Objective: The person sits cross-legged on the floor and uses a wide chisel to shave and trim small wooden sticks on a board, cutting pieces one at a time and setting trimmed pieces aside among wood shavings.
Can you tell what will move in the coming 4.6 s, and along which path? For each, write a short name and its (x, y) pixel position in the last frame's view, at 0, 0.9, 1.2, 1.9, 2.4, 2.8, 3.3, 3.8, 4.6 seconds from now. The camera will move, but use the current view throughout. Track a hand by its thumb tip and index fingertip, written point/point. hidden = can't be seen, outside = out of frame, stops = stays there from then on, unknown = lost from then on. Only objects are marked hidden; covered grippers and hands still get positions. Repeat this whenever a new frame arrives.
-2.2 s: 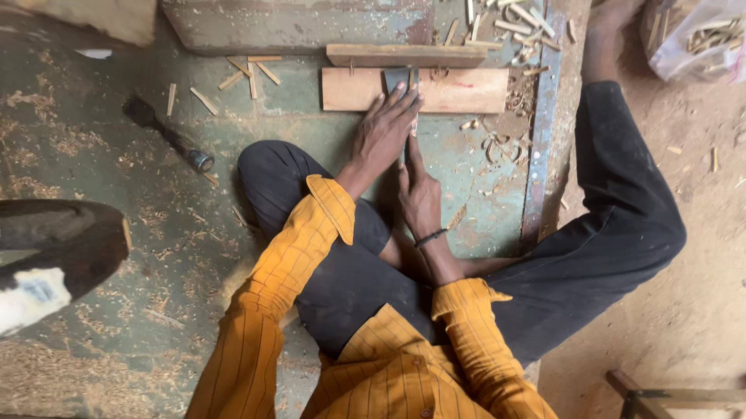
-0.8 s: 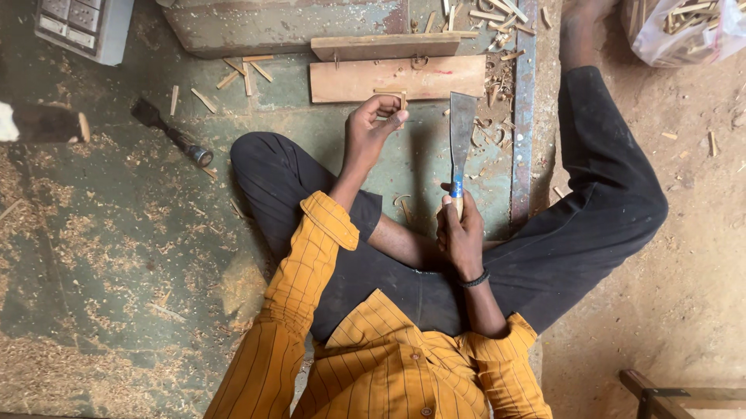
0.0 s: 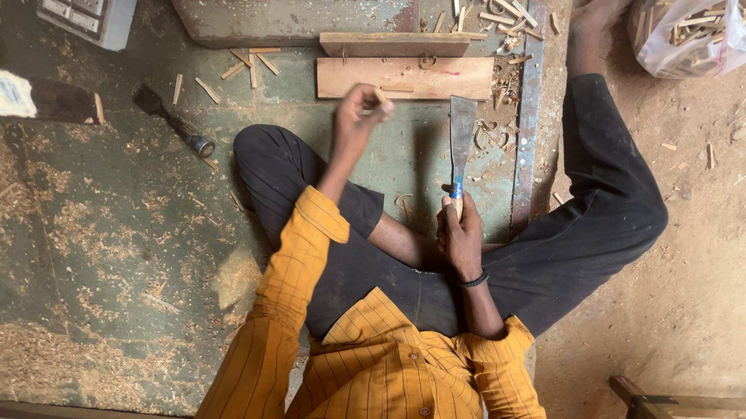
wide chisel with blue-banded wooden handle: (458, 165) (464, 168) (477, 170) (479, 169) (524, 175) (514, 176) (506, 170) (482, 164) (402, 156)
left hand: (389, 101)/(383, 95) (455, 14)/(447, 3) (457, 11)/outside (422, 81)/(429, 82) (491, 55)/(505, 33) (475, 27)/(478, 29) (403, 72)/(404, 52) (411, 60)/(403, 61) (384, 137)/(399, 115)
right hand: (446, 199)/(443, 188) (450, 197)/(445, 187) (461, 199)/(455, 187) (464, 196)/(458, 184) (497, 200)/(495, 183) (491, 201)/(486, 185) (484, 196)/(480, 180) (463, 197)/(461, 184) (398, 186)/(410, 149)

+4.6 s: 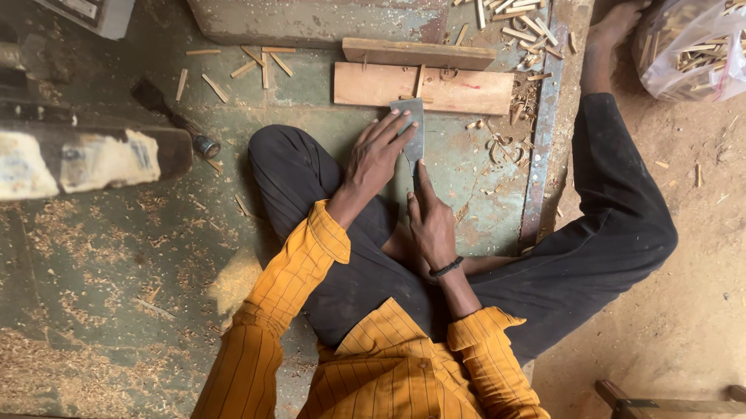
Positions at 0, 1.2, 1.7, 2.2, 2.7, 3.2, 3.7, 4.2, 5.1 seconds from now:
wide chisel with blue-banded wooden handle: (414, 165) (456, 154) (463, 180) (452, 180) (412, 164) (414, 157) (409, 125) (414, 116) (408, 160)
left hand: (395, 144)/(413, 123) (382, 115)/(389, 94) (417, 95)/(417, 88) (415, 101)/(412, 86) (394, 153)/(416, 133) (398, 145)/(421, 123) (403, 114)/(419, 96) (373, 126)/(391, 104) (401, 149)/(424, 132)
right hand: (410, 195)/(424, 159) (444, 183)/(468, 152) (453, 208)/(474, 177) (443, 207)/(465, 175) (406, 195)/(419, 160) (408, 188)/(421, 153) (401, 153)/(416, 120) (409, 139)/(421, 106) (404, 190)/(416, 156)

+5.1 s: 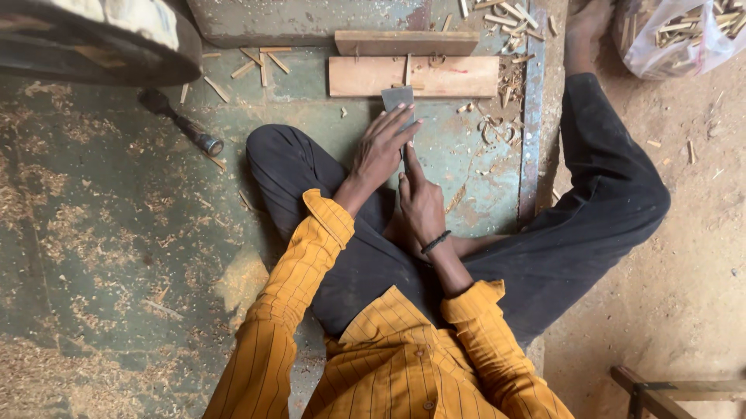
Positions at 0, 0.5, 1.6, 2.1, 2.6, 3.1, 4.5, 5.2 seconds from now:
wide chisel with blue-banded wooden handle: (404, 149) (407, 133) (465, 160) (463, 160) (505, 157) (515, 158) (464, 159) (446, 160)
small wooden stick: (408, 70) (408, 70) (408, 67) (415, 113) (442, 179) (398, 106) (407, 68) (407, 68)
left hand: (397, 139)/(418, 120) (398, 125)/(419, 96) (403, 82)/(403, 70) (398, 121)/(404, 117) (424, 175)/(431, 172) (388, 123)/(388, 117) (401, 93)/(377, 97) (413, 90)/(382, 106)
right hand: (402, 177)/(411, 143) (402, 160)/(413, 126) (452, 187)/(458, 168) (449, 185)/(452, 176) (465, 184)/(477, 176) (481, 178)/(485, 177) (446, 189)/(450, 181) (436, 188)/(447, 170)

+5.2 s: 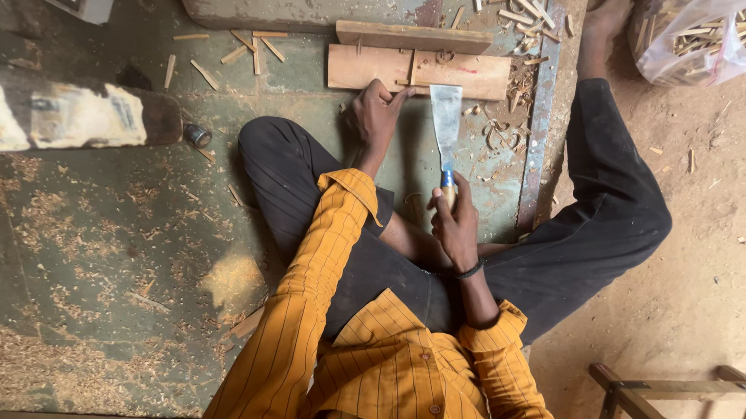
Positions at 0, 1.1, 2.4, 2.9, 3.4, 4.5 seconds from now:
wide chisel with blue-banded wooden handle: (446, 163) (420, 126) (450, 179) (431, 153) (426, 143) (423, 135)
left hand: (416, 85)/(383, 100) (405, 92)/(388, 108) (417, 84)/(407, 87) (405, 89)/(395, 93) (409, 89)/(395, 98) (403, 89)/(391, 98)
right hand: (435, 191)/(447, 172) (414, 154)/(426, 123) (445, 207)/(459, 177) (426, 179)/(440, 148) (422, 172)/(434, 139) (416, 163)/(429, 133)

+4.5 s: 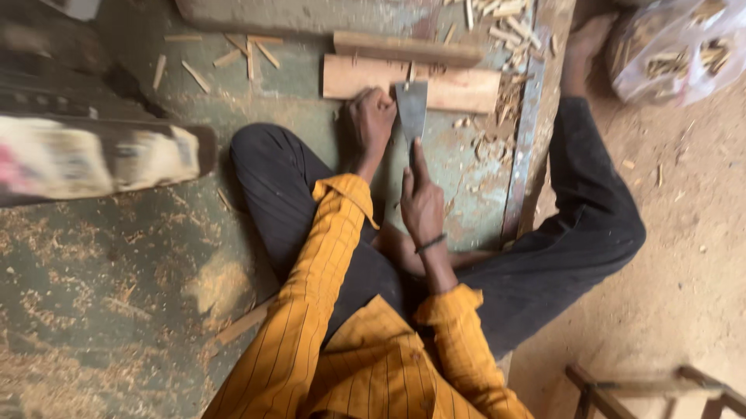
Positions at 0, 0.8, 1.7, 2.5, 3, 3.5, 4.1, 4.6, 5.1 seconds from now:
wide chisel with blue-banded wooden handle: (414, 144) (456, 194) (461, 190) (420, 151) (414, 130) (461, 176) (482, 193) (464, 189) (461, 172)
small wooden stick: (411, 73) (405, 76) (404, 73) (408, 76) (408, 75) (408, 74) (300, 85) hidden hidden
left hand: (395, 98)/(383, 106) (401, 95)/(400, 83) (402, 98)/(409, 74) (396, 103)/(370, 76) (395, 103)/(370, 76) (406, 96)/(404, 74) (284, 66)/(281, 65) (304, 109)/(295, 95) (419, 222)/(411, 212)
right hand: (407, 172)/(420, 142) (450, 218)/(464, 186) (452, 218)/(472, 186) (414, 180)/(427, 146) (407, 159)/(422, 125) (455, 203)/(443, 190) (469, 214)/(464, 204) (461, 214)/(479, 196) (462, 201)/(474, 181)

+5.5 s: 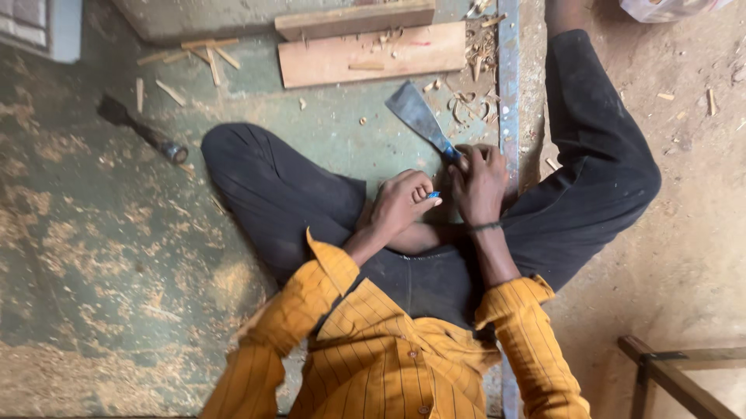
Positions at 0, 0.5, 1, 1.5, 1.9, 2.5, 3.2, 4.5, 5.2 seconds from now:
candy in a small blue wrapper: (432, 196) (454, 175) (465, 188) (452, 216) (433, 166) (506, 269) (543, 296) (557, 322) (554, 293)
left hand: (435, 201)/(425, 189) (436, 174)/(435, 167) (452, 185)/(453, 177) (449, 205)/(449, 198) (421, 150)/(425, 146) (468, 251)/(465, 239) (512, 270)/(506, 260) (515, 260)/(539, 268) (504, 236)/(529, 242)
right hand: (457, 170)/(461, 150) (449, 187)/(444, 177) (476, 194)/(482, 183) (458, 211)/(469, 203) (479, 240)/(496, 234) (496, 250)/(505, 238) (540, 259)/(548, 252) (545, 268)/(565, 273) (539, 260)/(559, 254)

